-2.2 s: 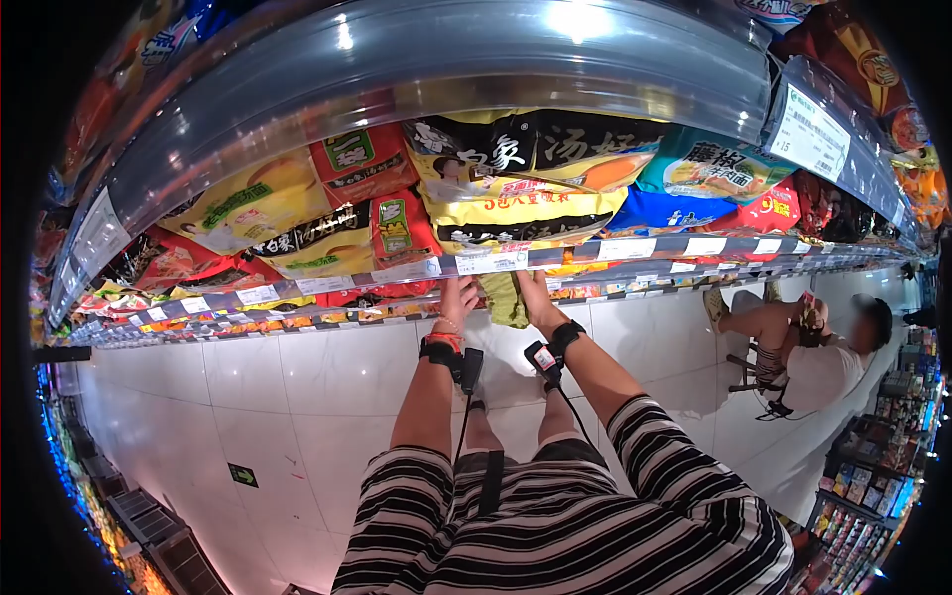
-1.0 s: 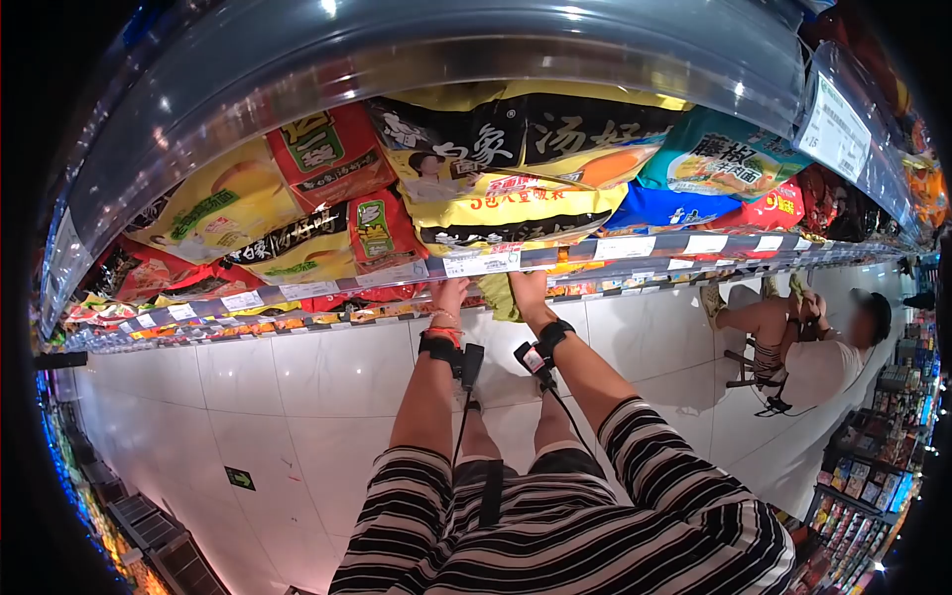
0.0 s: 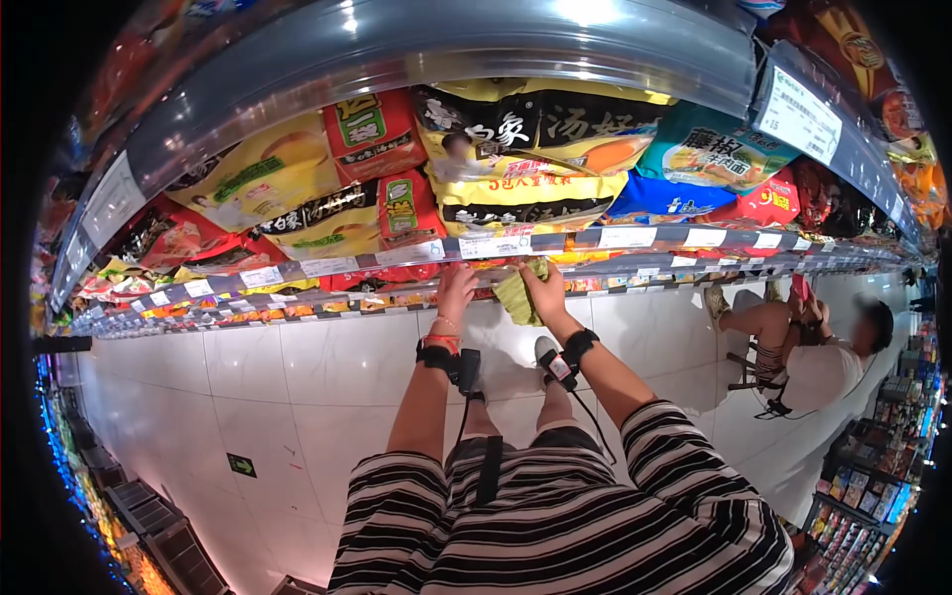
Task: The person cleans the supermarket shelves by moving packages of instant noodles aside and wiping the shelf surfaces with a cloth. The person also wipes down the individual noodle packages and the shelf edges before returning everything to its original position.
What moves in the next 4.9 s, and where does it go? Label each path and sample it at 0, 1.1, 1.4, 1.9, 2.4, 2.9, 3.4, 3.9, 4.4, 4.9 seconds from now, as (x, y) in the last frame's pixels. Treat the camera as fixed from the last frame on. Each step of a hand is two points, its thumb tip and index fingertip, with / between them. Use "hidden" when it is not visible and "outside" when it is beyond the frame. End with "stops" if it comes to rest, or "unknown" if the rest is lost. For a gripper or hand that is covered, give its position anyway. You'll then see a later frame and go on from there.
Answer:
green cleaning cloth: (518, 293) (422, 311) (436, 321) (446, 333) (407, 310) (152, 256) (175, 246) (128, 238) (168, 230) (218, 223)
left hand: (461, 264)/(462, 263) (370, 274)/(372, 264) (368, 288)/(373, 279) (356, 309)/(361, 298) (269, 344)/(271, 333) (149, 326)/(145, 318) (116, 295)/(98, 274) (121, 245)/(122, 228) (123, 239)/(122, 219) (129, 235)/(124, 219)
right hand: (522, 264)/(527, 261) (406, 282)/(409, 267) (413, 299)/(413, 286) (434, 319)/(432, 316) (418, 282)/(410, 272) (157, 273)/(138, 240) (204, 261)/(157, 252) (134, 253)/(128, 238) (151, 212)/(156, 191) (235, 239)/(197, 234)

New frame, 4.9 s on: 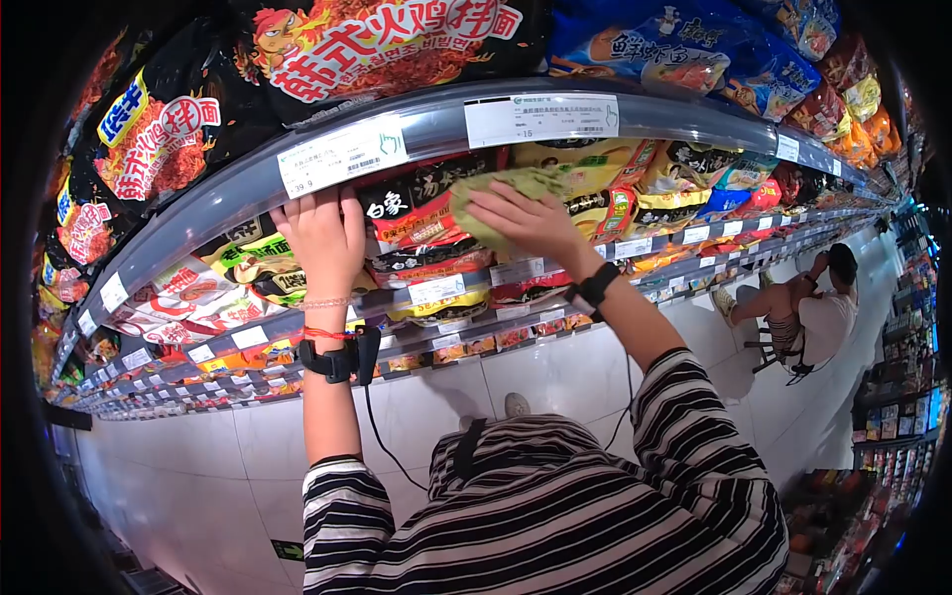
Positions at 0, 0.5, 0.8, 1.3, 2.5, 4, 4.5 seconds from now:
green cleaning cloth: (498, 201) (498, 240) (411, 281) (538, 251) (526, 182) (586, 249) (549, 273)
left hand: (348, 195)/(335, 177) (349, 196)/(336, 178) (345, 198)/(333, 177) (345, 199)/(331, 176) (520, 159)/(507, 136) (514, 165)/(506, 137) (354, 202)/(334, 183)
right hand: (504, 220)/(472, 206) (486, 266)/(455, 257) (416, 295)/(383, 296) (549, 273)/(515, 267) (536, 187)/(528, 162) (587, 278)/(574, 254) (555, 311)/(537, 280)

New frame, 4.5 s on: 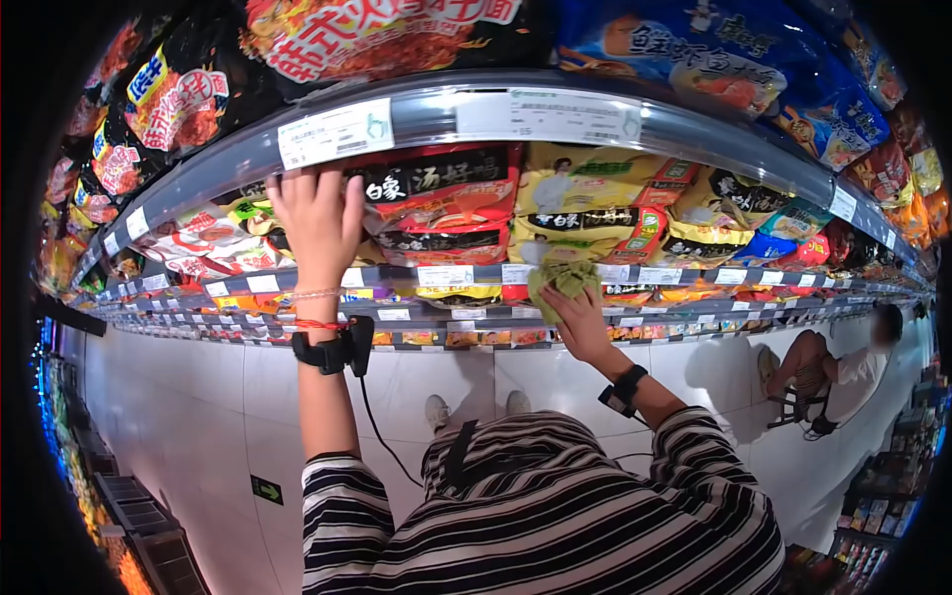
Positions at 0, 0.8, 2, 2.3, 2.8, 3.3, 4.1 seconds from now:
green cleaning cloth: (562, 284) (331, 293) (271, 180) (270, 183) (268, 188) (266, 193) hidden
left hand: (356, 178)/(340, 157) (233, 205)/(217, 190) (222, 196)/(225, 190) (230, 193)/(224, 187) (231, 192)/(226, 188) (233, 193)/(229, 190) (303, 196)/(294, 166)
right hand: (560, 324)/(548, 288) (346, 315)/(320, 303) (278, 191)/(282, 180) (247, 160)/(261, 154) (269, 156)/(281, 148) (280, 189)/(262, 174) (341, 145)/(356, 118)

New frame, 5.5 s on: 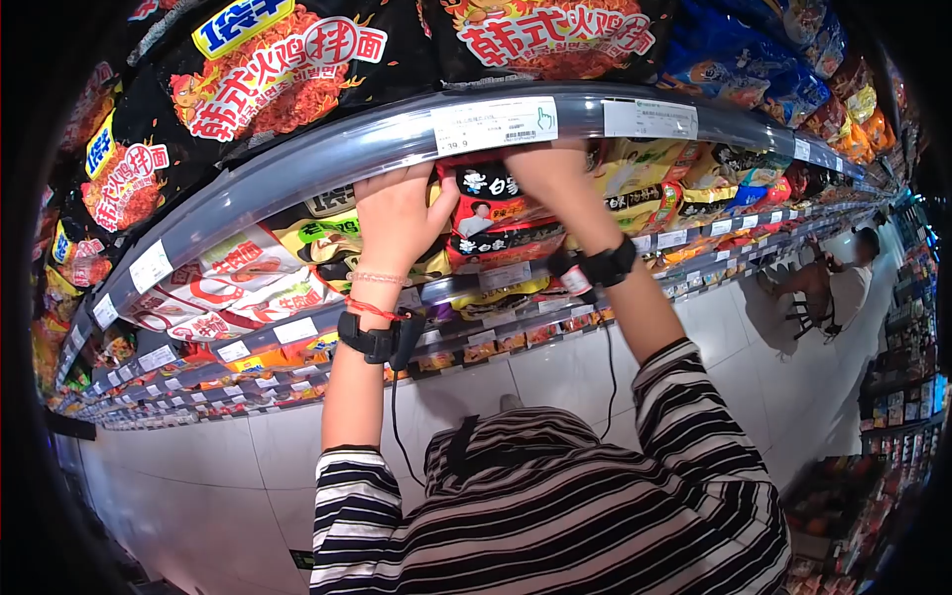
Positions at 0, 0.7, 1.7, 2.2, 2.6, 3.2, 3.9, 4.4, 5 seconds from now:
green cleaning cloth: hidden (446, 169) (375, 290) (501, 254) (524, 269) (557, 265) (507, 290) (650, 129) (131, 265)
left hand: (449, 180)/(431, 163) (371, 197)/(344, 175) (292, 220)/(277, 215) (293, 219)/(273, 209) (292, 218)/(268, 207) (290, 220)/(268, 212) (289, 248)/(262, 221) (228, 306)/(200, 283) (168, 335)/(140, 322)
right hand: (504, 138)/(506, 133) (457, 183)/(460, 177) (399, 312)/(375, 305) (521, 279)/(493, 273) (539, 289)/(527, 286) (568, 289)/(540, 281) (535, 308)/(511, 286) (628, 163)/(663, 117) (141, 324)/(117, 302)

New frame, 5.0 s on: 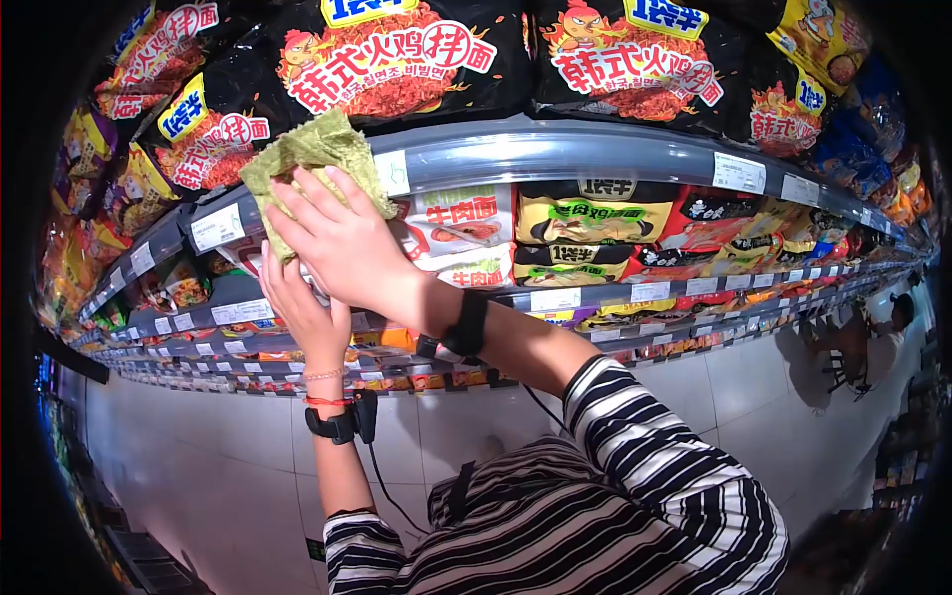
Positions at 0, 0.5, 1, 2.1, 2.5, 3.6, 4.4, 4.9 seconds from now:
green cleaning cloth: (315, 171) (737, 168) (771, 180) (374, 167) (753, 185) (507, 220) (404, 224) (442, 267)
left hand: (329, 276)/(295, 248) (424, 208)/(400, 163) (422, 211)/(399, 164) (321, 319)/(278, 293) (405, 227)/(368, 182) (336, 225)/(330, 225) (338, 224)/(333, 217) (339, 220)/(334, 215)
right hand: (303, 249)/(275, 210) (714, 204)/(712, 166) (751, 209)/(758, 172) (373, 224)/(332, 192) (730, 223)/(734, 174) (482, 251)/(473, 211) (386, 257)/(357, 232) (435, 304)/(404, 282)

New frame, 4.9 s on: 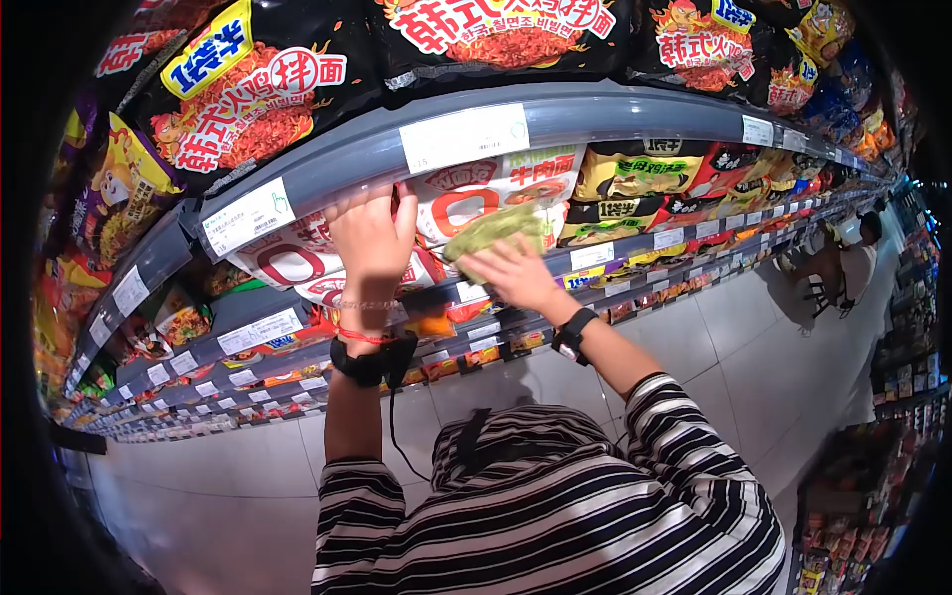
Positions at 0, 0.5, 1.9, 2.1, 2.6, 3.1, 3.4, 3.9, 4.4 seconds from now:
green cleaning cloth: (497, 237) (541, 260) (562, 256) (556, 232) (545, 185) (295, 258) (367, 222) hidden hidden
white and red beef noodle pack: (495, 192) (495, 192) (504, 194) (494, 194) (454, 204) stops
left hand: (403, 192)/(392, 189) (406, 195)/(393, 193) (428, 230)/(407, 201) (394, 260)/(371, 224) (260, 258)/(222, 249) (256, 259)/(253, 238) (263, 261)/(257, 243) stops
right hand: (491, 276)/(460, 257) (548, 291)/(520, 267) (557, 218)/(587, 175) (571, 217)/(584, 176) (521, 208)/(544, 169) (308, 264)/(297, 245) (301, 213)/(306, 193) (308, 194)/(314, 175) (301, 202)/(307, 181)

